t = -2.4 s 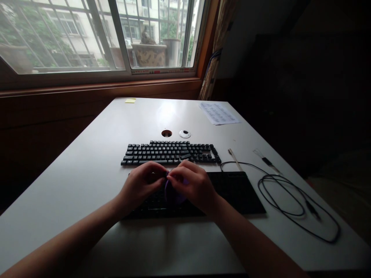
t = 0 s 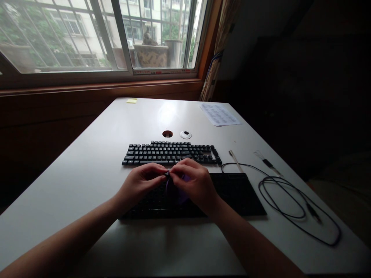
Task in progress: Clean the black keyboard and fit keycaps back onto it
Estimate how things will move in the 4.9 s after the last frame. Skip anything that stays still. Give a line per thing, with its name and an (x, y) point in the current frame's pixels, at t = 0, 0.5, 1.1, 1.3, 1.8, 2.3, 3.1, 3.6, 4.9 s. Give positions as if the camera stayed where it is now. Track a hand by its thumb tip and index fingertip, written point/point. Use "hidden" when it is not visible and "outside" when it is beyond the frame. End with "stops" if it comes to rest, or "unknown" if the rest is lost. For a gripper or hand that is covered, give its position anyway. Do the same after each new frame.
purple cleaning cloth: (177, 192) (179, 193) (180, 189) (178, 192) (186, 181) (218, 157) (241, 167) stops
small black keycap: (167, 174) (166, 172) (166, 171) (166, 171) (165, 172) (161, 170) (164, 170) (167, 174) (154, 175)
left hand: (167, 178)/(166, 174) (166, 177)/(166, 171) (165, 175)/(164, 171) (165, 174)/(165, 171) (165, 175)/(162, 170) (161, 172)/(158, 168) (163, 175)/(161, 168) (166, 180)/(161, 174) (147, 177)/(149, 173)
right hand: (174, 173)/(171, 174) (172, 176)/(168, 176) (178, 170)/(174, 171) (173, 176)/(169, 175) (191, 158)/(188, 160) (241, 139)/(241, 141) (219, 147)/(218, 146) (171, 180)/(168, 172) (161, 176)/(161, 174)

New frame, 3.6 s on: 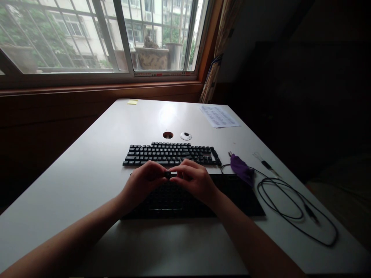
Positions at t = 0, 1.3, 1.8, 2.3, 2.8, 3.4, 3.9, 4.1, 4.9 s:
small black keycap: (168, 175) (159, 175) stops
left hand: (167, 180)/(162, 174) (147, 178)/(150, 173) (149, 178)/(152, 174) (149, 178)/(152, 174) (149, 177)/(152, 173) (149, 177)/(151, 174) (149, 178)/(151, 174) (148, 177)/(151, 173) (141, 144)/(141, 143)
right hand: (172, 180)/(169, 172) (162, 177)/(161, 175) (162, 177)/(161, 174) (162, 177)/(162, 174) (162, 177)/(162, 175) (161, 178)/(161, 176) (163, 178)/(160, 174) (163, 181)/(159, 176) (163, 181)/(159, 178)

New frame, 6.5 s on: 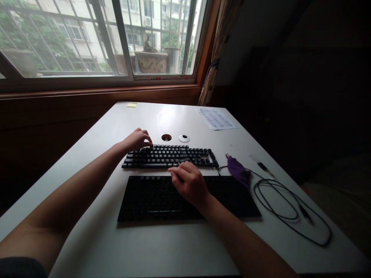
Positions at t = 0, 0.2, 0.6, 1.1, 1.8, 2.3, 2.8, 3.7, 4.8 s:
small black keycap: (151, 145) (150, 144) (148, 140) (165, 173) (165, 178) (165, 178) (164, 179) stops
left hand: (153, 146)/(152, 145) (152, 145)/(151, 144) (151, 142)/(149, 141) (163, 175)/(164, 172) (165, 179)/(165, 177) (165, 181)/(166, 177) (150, 181)/(153, 177) (145, 179)/(148, 178) (145, 179)/(147, 178)
right hand: (173, 172)/(169, 172) (179, 169)/(174, 169) (212, 153)/(205, 152) (203, 155)/(197, 156) (200, 157)/(194, 157) (191, 162)/(186, 163) (176, 182)/(168, 178) (173, 185)/(166, 178) (173, 186)/(167, 183)

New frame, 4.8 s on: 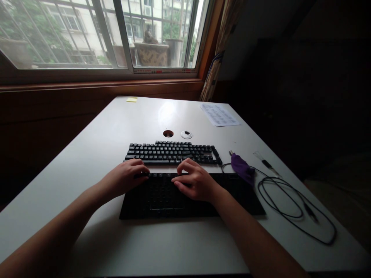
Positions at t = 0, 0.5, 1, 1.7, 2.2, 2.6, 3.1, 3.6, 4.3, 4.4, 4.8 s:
right hand: (177, 183)/(170, 180) (175, 185)/(168, 178) (175, 184)/(169, 178) (200, 161)/(195, 159) (199, 163)/(194, 161) (198, 163)/(194, 161) (197, 163)/(193, 161) (195, 165)/(189, 162) (190, 165)/(187, 159) stops

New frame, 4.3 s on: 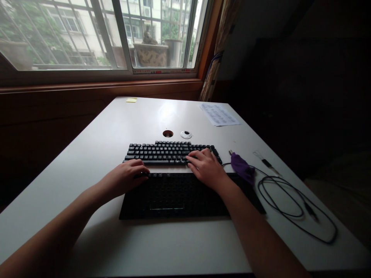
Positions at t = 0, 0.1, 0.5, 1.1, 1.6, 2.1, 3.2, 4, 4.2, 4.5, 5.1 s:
small black keycap: (157, 142) (157, 142) (157, 142) (157, 142) (157, 142) (157, 142) (157, 142) (156, 142) (156, 141) (155, 140) (173, 169)
left hand: (146, 176)/(149, 175) (146, 176)/(149, 175) (146, 176)/(149, 175) (146, 177)/(149, 175) (146, 176)/(149, 175) (146, 176)/(149, 175) (153, 138)/(153, 140) (158, 141)/(157, 141) (158, 140)/(157, 140) (157, 140)/(156, 139) (171, 170)/(173, 168)
right hand: (189, 164)/(186, 158) (189, 165)/(186, 158) (188, 166)/(186, 159) (187, 167)/(185, 158) (206, 152)/(202, 150) (211, 154)/(208, 155) (219, 147)/(215, 145) (218, 147)/(214, 146) stops

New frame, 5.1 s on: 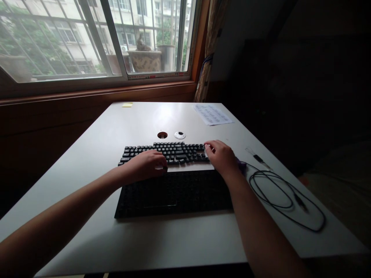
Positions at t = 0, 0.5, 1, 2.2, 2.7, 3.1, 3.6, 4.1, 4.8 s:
left hand: (164, 169)/(166, 168) (165, 176)/(166, 173) (166, 176)/(167, 174) (159, 176)/(161, 175) stops
right hand: (208, 146)/(204, 146) (206, 147)/(203, 147) (202, 149)/(198, 150) (177, 178)/(167, 176) (177, 178)/(166, 176) (176, 178)/(167, 176) (176, 178)/(167, 176) (176, 179)/(167, 176) (172, 180)/(166, 178)

